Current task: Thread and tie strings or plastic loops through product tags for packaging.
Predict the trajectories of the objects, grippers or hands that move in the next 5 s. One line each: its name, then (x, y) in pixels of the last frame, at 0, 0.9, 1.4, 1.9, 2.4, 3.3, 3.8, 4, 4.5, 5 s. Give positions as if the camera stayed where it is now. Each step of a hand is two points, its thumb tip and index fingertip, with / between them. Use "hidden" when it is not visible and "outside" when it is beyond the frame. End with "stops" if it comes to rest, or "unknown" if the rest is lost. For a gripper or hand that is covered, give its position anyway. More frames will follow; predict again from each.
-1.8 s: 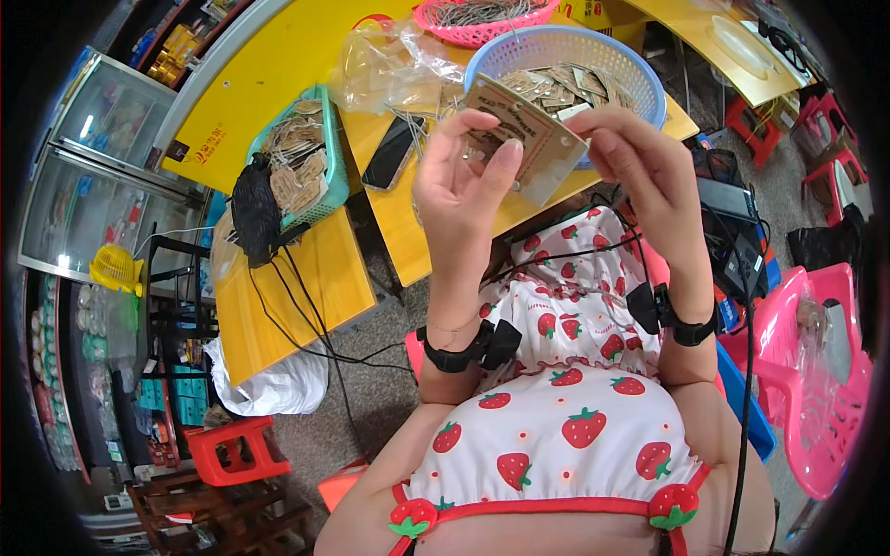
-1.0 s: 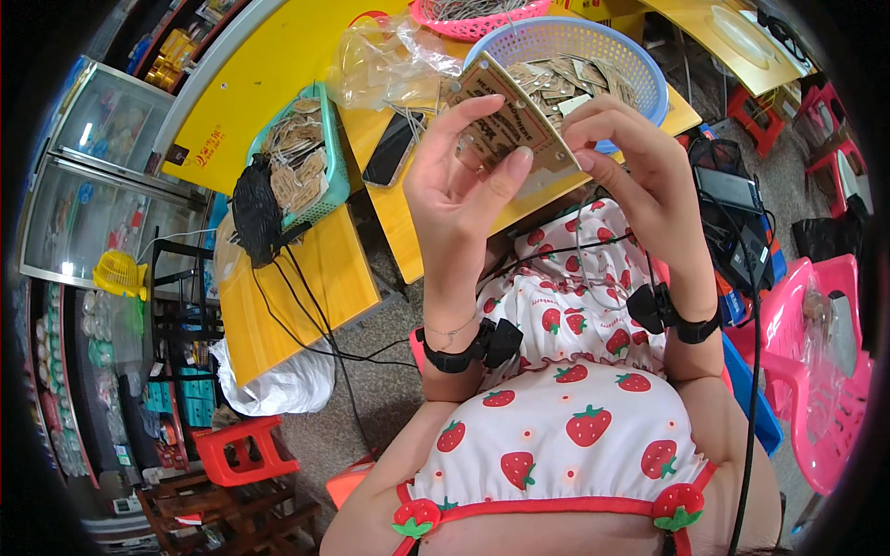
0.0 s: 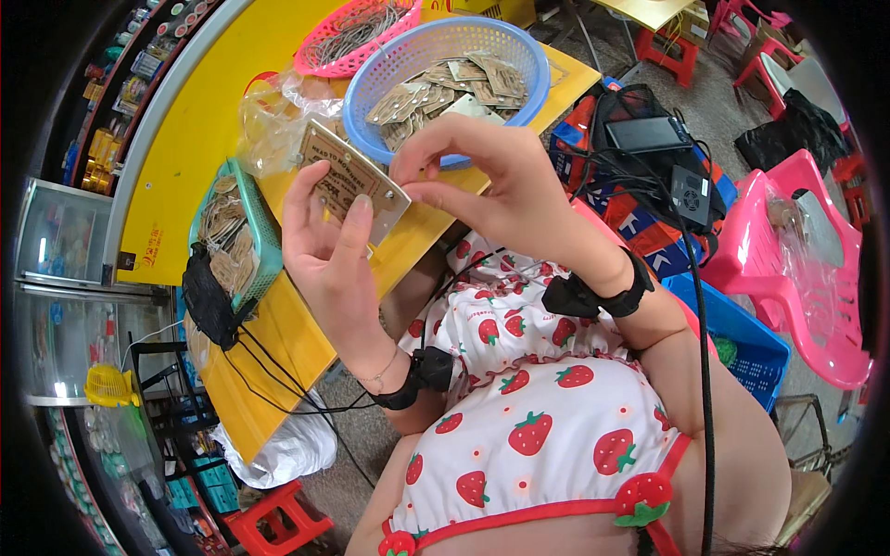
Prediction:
brown printed product tags: (353, 181) (308, 177) (223, 260) (274, 211) (241, 239) (242, 240) (321, 191) (345, 192) (282, 205) (260, 227)
gray string: (480, 250) (417, 192) (345, 247) (357, 242) (361, 215) (345, 228) (434, 235) (408, 203) (373, 178) (387, 143)
left hand: (362, 201)/(319, 165) (338, 185)/(320, 173) (245, 233)/(226, 240) (329, 202)/(274, 203) (275, 217)/(241, 218) (280, 218)/(242, 225) (378, 206)/(324, 190) (397, 220)/(348, 200) (335, 217)/(257, 188) (306, 225)/(235, 198)
right hand: (417, 192)/(409, 174) (430, 164)/(421, 148) (504, 241)/(495, 237) (394, 246)/(378, 191) (424, 199)/(435, 222) (415, 204)/(411, 166) (424, 196)/(405, 184) (423, 196)/(408, 184) (493, 114)/(485, 109) (600, 32)/(582, 25)

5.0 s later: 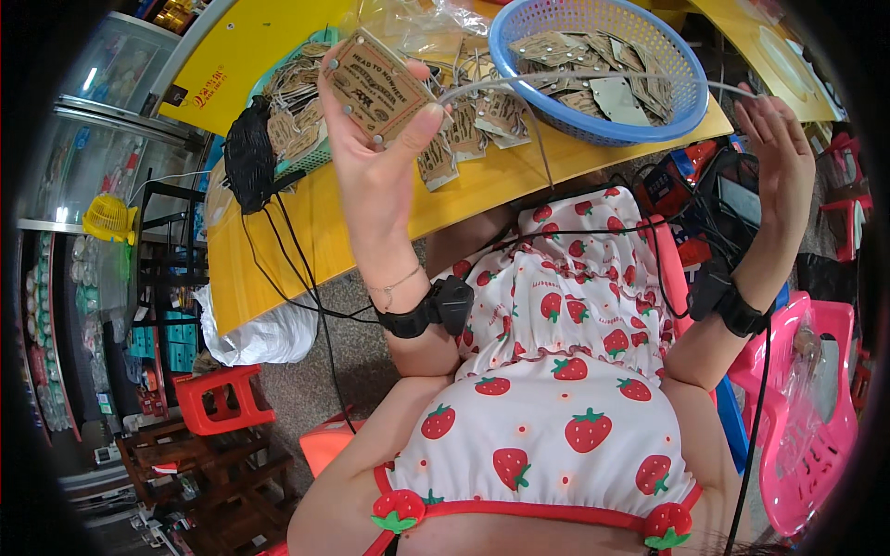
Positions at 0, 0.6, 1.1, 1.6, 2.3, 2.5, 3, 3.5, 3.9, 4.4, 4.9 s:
brown printed product tags: (378, 90) (549, 134) (575, 168) (590, 175) (587, 171) (581, 159) (574, 132) (546, 136) (546, 175) (497, 104) (346, 94)
gray string: (556, 78) (623, 225) (631, 270) (639, 273) (634, 272) (642, 255) (634, 198) (628, 123) (674, 141) (563, 157) (529, 94)
left hand: (438, 112)/(359, 47) (595, 228)/(539, 61) (577, 266)/(568, 80) (580, 277)/(599, 100) (579, 258)/(594, 96) (568, 258)/(589, 93) (608, 199)/(574, 83) (574, 202)/(556, 96) (542, 224)/(548, 143) (539, 163)/(511, 80) (390, 100)/(339, 72)
right hand: (771, 108)/(757, 91) (644, 136)/(635, 113) (636, 183)/(635, 154) (646, 189)/(642, 176) (631, 190)/(629, 179) (635, 178)/(630, 153) (623, 143)/(619, 127) (731, 83)/(706, 81) (807, 125)/(790, 98) (561, 187)/(565, 162) (702, 155)/(697, 152)

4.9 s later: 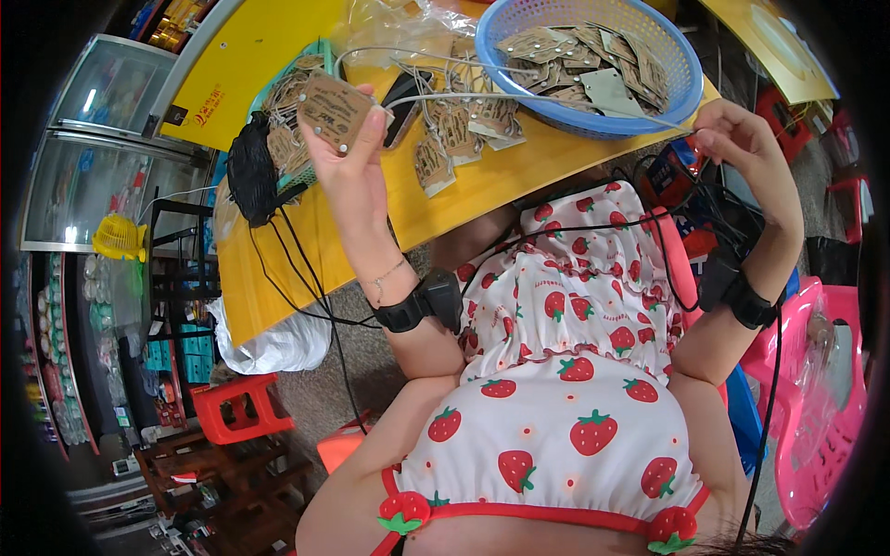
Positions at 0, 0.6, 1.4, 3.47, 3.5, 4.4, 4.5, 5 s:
brown printed product tags: (335, 111) (487, 94) (574, 95) (583, 95) (583, 95) (566, 109) (567, 114) (574, 115)
gray string: (515, 96) (570, 121) (568, 38) hidden hidden (612, 101) (612, 64) (618, 142)
left hand: (378, 114)/(326, 89) (554, 125)/(478, 54) (593, 135)/(548, 66) (582, 134)/(566, 69) (582, 133)/(566, 69) (615, 155)/(555, 68) (616, 156)/(556, 69) (610, 170)/(571, 85)
right hand: (699, 144)/(694, 141) (618, 120)/(609, 81) (607, 118)/(624, 93) (615, 109)/(639, 85) (615, 109)/(639, 84) (601, 111)/(643, 76) (597, 115)/(640, 77) (628, 112)/(652, 90)

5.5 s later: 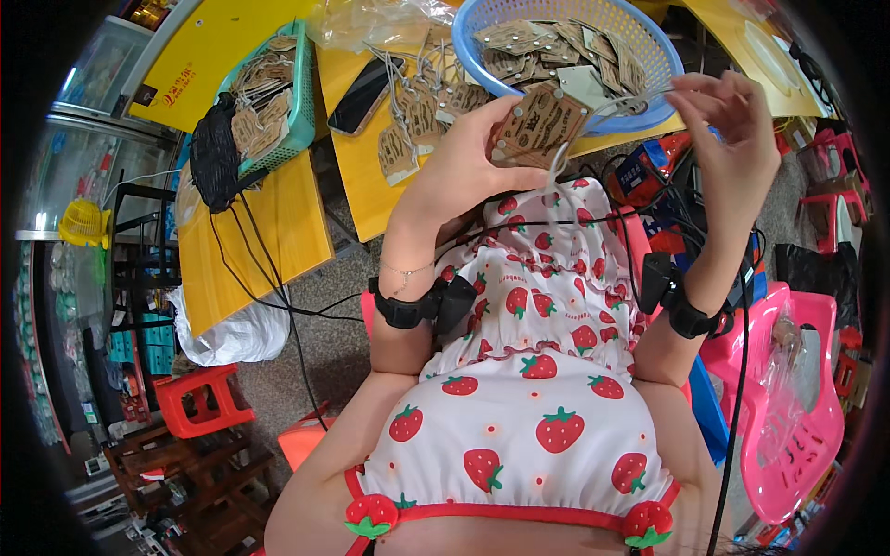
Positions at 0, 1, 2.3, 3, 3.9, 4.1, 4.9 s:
brown printed product tags: (538, 128) (522, 138) (529, 152) (535, 155) (530, 155) (531, 155) (542, 176)
gray string: (563, 153) (607, 132) (569, 147) (571, 168) (571, 117) (511, 84) (574, 193)
left hand: (549, 185)/(546, 111) (532, 220)/(535, 92) (521, 243)/(546, 80) (562, 228)/(544, 90) (547, 175)/(571, 130) (548, 165)/(543, 128) (540, 183)/(532, 139)
right hand: (680, 95)/(708, 83) (682, 117)/(687, 98) (593, 124)/(595, 93) (595, 134)/(595, 106) (582, 154)/(596, 141) (577, 150)/(605, 140) (582, 159)/(618, 144)

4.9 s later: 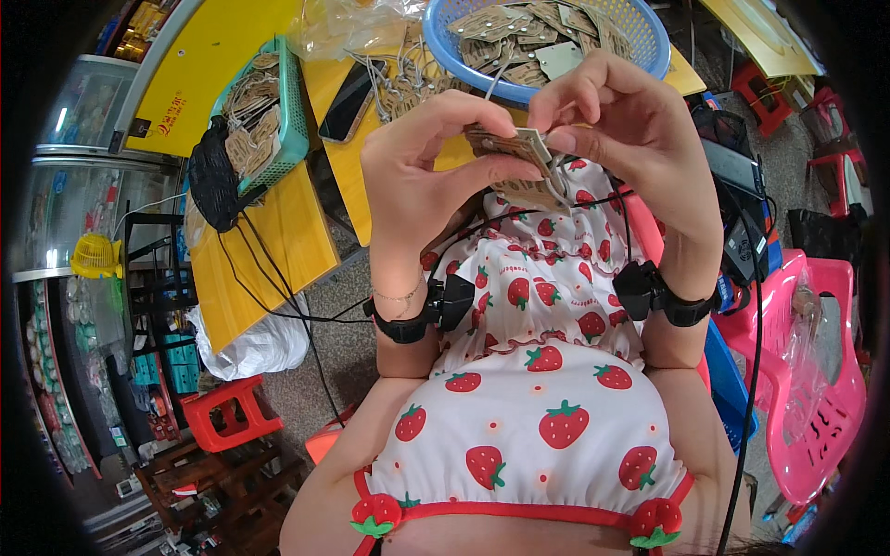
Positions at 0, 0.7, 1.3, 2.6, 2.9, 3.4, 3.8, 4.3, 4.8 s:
brown printed product tags: (517, 164) (525, 179) (518, 197) (502, 170) (497, 160) (510, 156) (519, 179) (514, 165) (521, 152)
gray string: (553, 178) (550, 171) (553, 128) (590, 191) (561, 128) (585, 99) (598, 108) (513, 115) (507, 109)
left hand: (520, 171)/(502, 128) (514, 174)/(502, 124) (529, 184)/(512, 151) (514, 142)/(481, 75) (513, 126)/(487, 84) (497, 117)/(489, 97) (506, 155)/(501, 132) (502, 135)/(489, 108) (506, 128)/(489, 107)
right hand: (556, 141)/(592, 120) (560, 137)/(537, 118) (609, 69)/(595, 58) (535, 126)/(536, 107) (567, 87)/(558, 74) (708, 55)/(700, 31) (715, 53)/(718, 29) (555, 118)/(546, 98) (530, 121)/(530, 107)

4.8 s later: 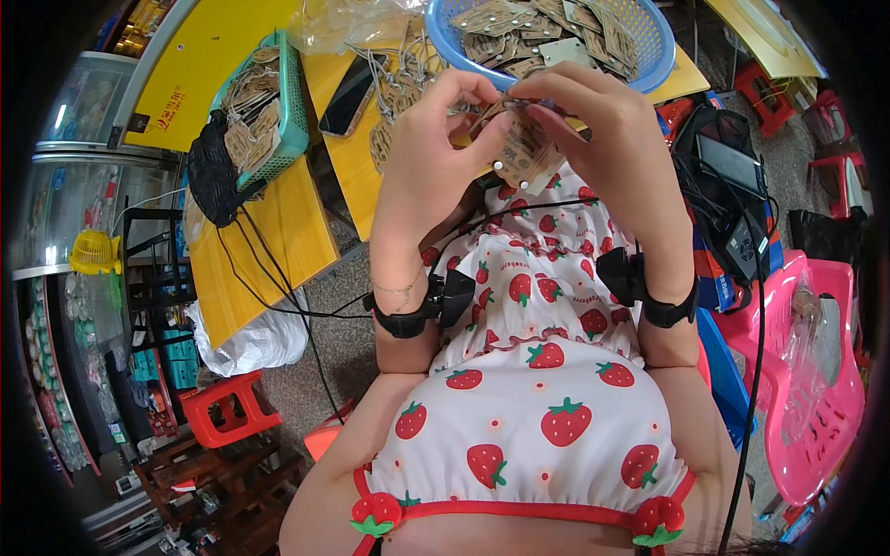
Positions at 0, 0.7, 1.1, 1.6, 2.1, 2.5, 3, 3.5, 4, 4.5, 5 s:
brown printed product tags: (526, 147) (527, 143) (535, 135) (529, 127) (512, 132) (510, 184) (495, 155) (476, 182) (486, 169) (480, 160) (477, 172)
gray string: (512, 103) (516, 101) (525, 84) (533, 93) (553, 121) (591, 116) (527, 130) (509, 145) (530, 136) (523, 137) (529, 145)
left hand: (510, 122)/(493, 101) (518, 123)/(504, 99) (532, 115)/(511, 93) (534, 118)/(519, 97) (516, 128)/(500, 100) (510, 166)/(507, 139) (497, 138)/(491, 91) (481, 147)/(487, 109) (522, 177)/(514, 128) (520, 164)/(507, 126) (515, 179)/(511, 137)
right hand: (535, 115)/(536, 101) (536, 109)/(544, 97) (542, 99)/(547, 81) (544, 99)/(545, 75) (586, 78)/(578, 63) (773, 75)/(762, 58) (538, 150)/(556, 142) (538, 112)/(535, 115) (553, 122)/(554, 115) (554, 133)/(544, 120) (564, 136)/(548, 116)

